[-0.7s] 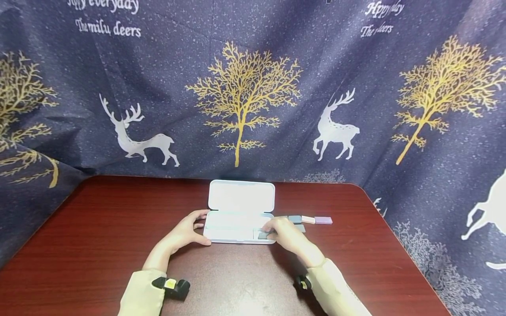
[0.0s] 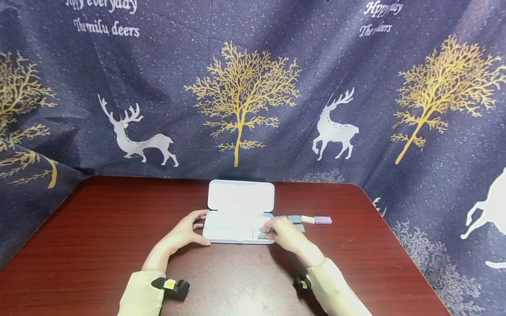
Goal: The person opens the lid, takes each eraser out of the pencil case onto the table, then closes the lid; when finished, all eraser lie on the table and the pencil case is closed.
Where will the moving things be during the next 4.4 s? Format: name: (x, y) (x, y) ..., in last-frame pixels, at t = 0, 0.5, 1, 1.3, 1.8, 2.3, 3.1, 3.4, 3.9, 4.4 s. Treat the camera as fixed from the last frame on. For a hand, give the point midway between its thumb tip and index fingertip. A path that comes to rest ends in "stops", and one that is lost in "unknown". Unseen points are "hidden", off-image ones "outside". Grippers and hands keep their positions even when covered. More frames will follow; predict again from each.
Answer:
gray-green eraser: (264, 235) (272, 227) (299, 223) (312, 226) stops
right hand: (265, 235) (274, 227) (299, 221) (312, 226) (313, 229) (311, 227) (310, 228) (304, 221) (285, 206) (272, 192)

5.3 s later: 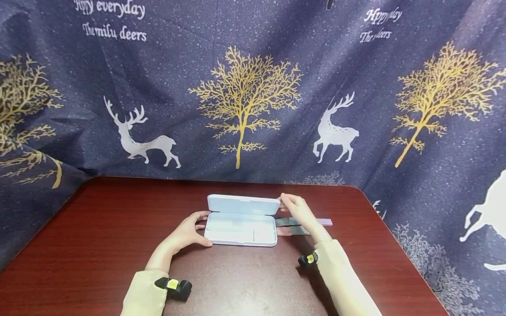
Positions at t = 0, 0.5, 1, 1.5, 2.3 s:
pale blue pencil case lid: (244, 205) (242, 218) (241, 225) stops
right hand: (277, 199) (271, 218) (269, 225) stops

